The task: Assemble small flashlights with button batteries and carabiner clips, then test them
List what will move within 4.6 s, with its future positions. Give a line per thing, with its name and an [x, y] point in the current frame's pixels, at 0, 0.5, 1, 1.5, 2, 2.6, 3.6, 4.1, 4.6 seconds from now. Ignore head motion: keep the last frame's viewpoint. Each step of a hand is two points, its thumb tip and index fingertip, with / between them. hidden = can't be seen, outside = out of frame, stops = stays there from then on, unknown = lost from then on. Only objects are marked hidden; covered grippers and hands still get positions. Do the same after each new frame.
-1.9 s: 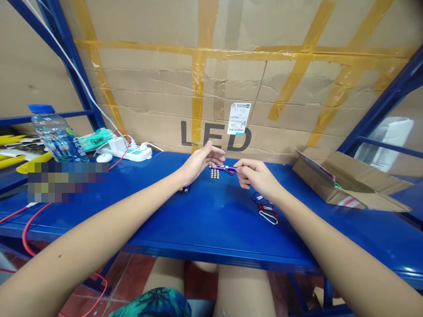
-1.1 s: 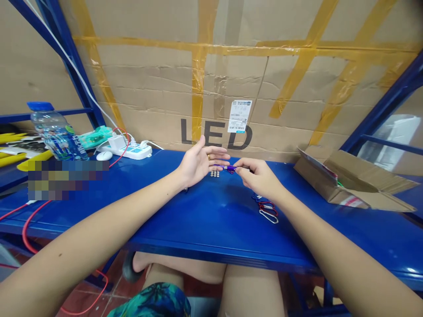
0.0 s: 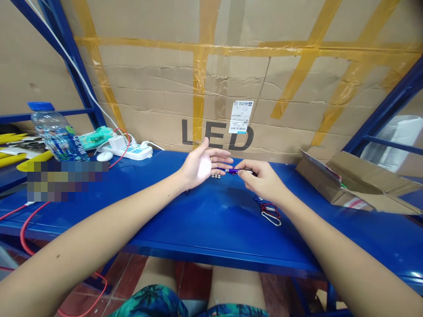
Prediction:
purple mini flashlight with clip: [235, 172] [235, 172] [236, 173] [238, 170] [239, 171] [226, 169] [221, 155] [219, 163] [220, 164]
left hand: [209, 137]/[231, 155] [209, 137]/[231, 156] [209, 137]/[232, 156] [209, 137]/[232, 156] [210, 138]/[233, 156] [223, 158]/[222, 162] [214, 156]/[218, 157] [211, 160]/[218, 162] [215, 160]/[220, 161]
right hand: [240, 172]/[235, 176] [240, 173]/[236, 177] [238, 173]/[236, 177] [237, 170]/[239, 175] [237, 170]/[238, 176] [239, 172]/[238, 175] [231, 158]/[227, 157] [229, 162]/[222, 164] [229, 162]/[223, 164]

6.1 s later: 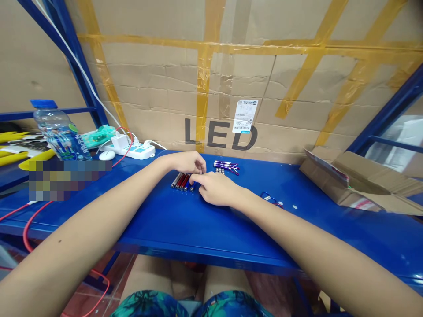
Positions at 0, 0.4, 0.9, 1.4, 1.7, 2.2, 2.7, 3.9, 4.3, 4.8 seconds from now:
blue mini flashlight: [192, 186] [215, 181] [246, 174] [237, 178] [237, 180] [235, 181] [238, 180] [236, 181] stops
silver button battery: hidden hidden hidden hidden [224, 183] [226, 184] [231, 177] hidden hidden hidden
silver button battery: hidden hidden hidden hidden hidden hidden hidden [221, 181] [223, 182] [236, 178]
left hand: [196, 173]/[204, 176] [203, 178]/[206, 177] [217, 172]/[222, 176] [219, 178]/[224, 183] [223, 181]/[226, 184] [225, 184]/[226, 186] [230, 178]/[230, 179] [220, 178]/[221, 181] [220, 181]/[223, 182] [235, 178]/[237, 182]
right hand: [200, 185]/[191, 185] [210, 193]/[214, 200] [246, 178]/[244, 174] [240, 183]/[239, 182] [239, 184]/[237, 183] stops

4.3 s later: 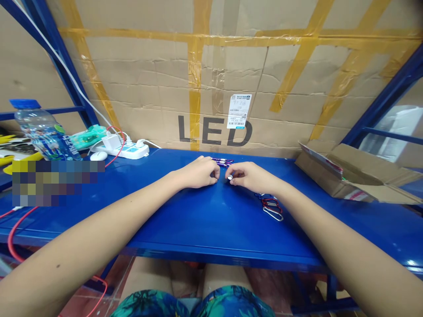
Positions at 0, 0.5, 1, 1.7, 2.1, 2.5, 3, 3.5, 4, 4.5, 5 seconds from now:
blue mini flashlight: [230, 179] [230, 179] [229, 176] [228, 176] [229, 176] [235, 173] [233, 174] [230, 177] [230, 177] [221, 166] [204, 147]
silver button battery: [217, 180] [229, 174] hidden hidden hidden hidden hidden hidden hidden hidden hidden
silver button battery: hidden hidden hidden [224, 168] [222, 176] [227, 178] [228, 175] [228, 171] [230, 175] hidden hidden
left hand: [214, 179]/[217, 180] [228, 175]/[231, 179] [211, 172]/[214, 173] [222, 169]/[222, 170] [215, 173]/[220, 172] [223, 180]/[228, 180] [226, 180]/[228, 184] [224, 174]/[228, 173] [229, 178]/[232, 175] [224, 163]/[224, 160] [203, 138]/[199, 131]
right hand: [232, 181]/[227, 180] [232, 181]/[229, 180] [231, 181]/[228, 179] [229, 182]/[227, 179] [231, 180]/[227, 178] [237, 177]/[235, 175] [234, 178]/[234, 176] [232, 181]/[231, 180] [230, 182]/[226, 180] [219, 171]/[220, 161] [200, 179]/[202, 182]

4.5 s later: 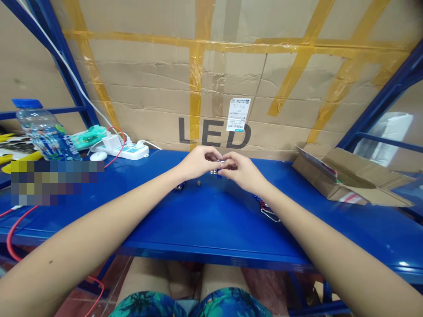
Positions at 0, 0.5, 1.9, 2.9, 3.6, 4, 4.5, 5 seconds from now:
blue mini flashlight: [221, 167] [204, 149] [216, 166] [222, 169] [224, 169] stops
small flashlight end cap: [198, 183] [198, 182] [225, 165] [227, 170] [227, 171] stops
left hand: [224, 165]/[223, 162] [203, 140]/[199, 134] [224, 166]/[223, 173] [225, 172]/[226, 175] [225, 169]/[224, 173] [227, 173]/[225, 175] [224, 171]/[226, 173] [227, 174]/[226, 176]
right hand: [219, 172]/[220, 163] [200, 180]/[201, 183] [227, 165]/[227, 167] [229, 172]/[234, 180] stops

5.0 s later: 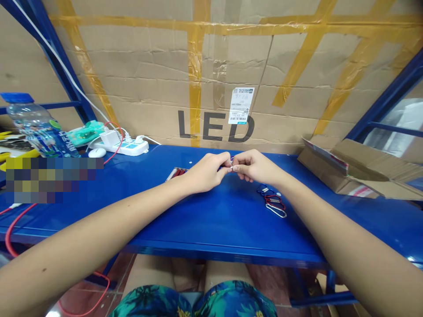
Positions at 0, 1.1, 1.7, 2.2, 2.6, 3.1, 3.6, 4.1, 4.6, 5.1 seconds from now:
blue mini flashlight: [227, 166] hidden [224, 160] [218, 159] [217, 160] [218, 156] [219, 159] stops
blue carabiner clip: hidden [263, 187] [232, 188] [228, 183] [232, 160] [235, 158] [232, 161] stops
small flashlight end cap: [232, 167] hidden hidden hidden [225, 158] [225, 154] [225, 157] [225, 158] hidden hidden
left hand: [229, 168]/[229, 171] [225, 163]/[230, 162] [224, 162]/[230, 160] [221, 160]/[226, 160] [226, 162]/[226, 165] [229, 159]/[222, 163] [227, 161]/[223, 166] [228, 163]/[224, 156] [227, 162]/[231, 161] [226, 162]/[231, 161]
right hand: [231, 169]/[238, 174] [265, 185]/[265, 182] [235, 178]/[237, 178] [229, 187]/[233, 188] [226, 160]/[232, 165] [231, 154]/[235, 158] [229, 159]/[236, 159] [233, 157]/[239, 160] [236, 159]/[238, 164] [236, 159]/[239, 165]

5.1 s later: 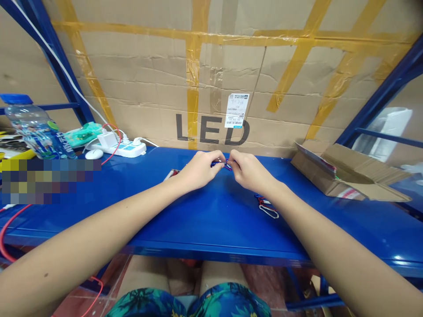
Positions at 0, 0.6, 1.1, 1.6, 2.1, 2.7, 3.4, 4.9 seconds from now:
blue carabiner clip: [228, 165] [231, 162] [237, 174] [237, 178] [237, 179] hidden hidden hidden
left hand: [222, 165]/[227, 164] [214, 156]/[217, 154] [225, 162]/[226, 159] [201, 128]/[222, 143] [205, 131]/[224, 148] stops
right hand: [232, 162]/[234, 167] [234, 162]/[232, 158] [225, 162]/[230, 169] [222, 164]/[229, 171] [223, 163]/[229, 171] [223, 164]/[229, 171] [222, 164]/[226, 172] [227, 163]/[229, 169]

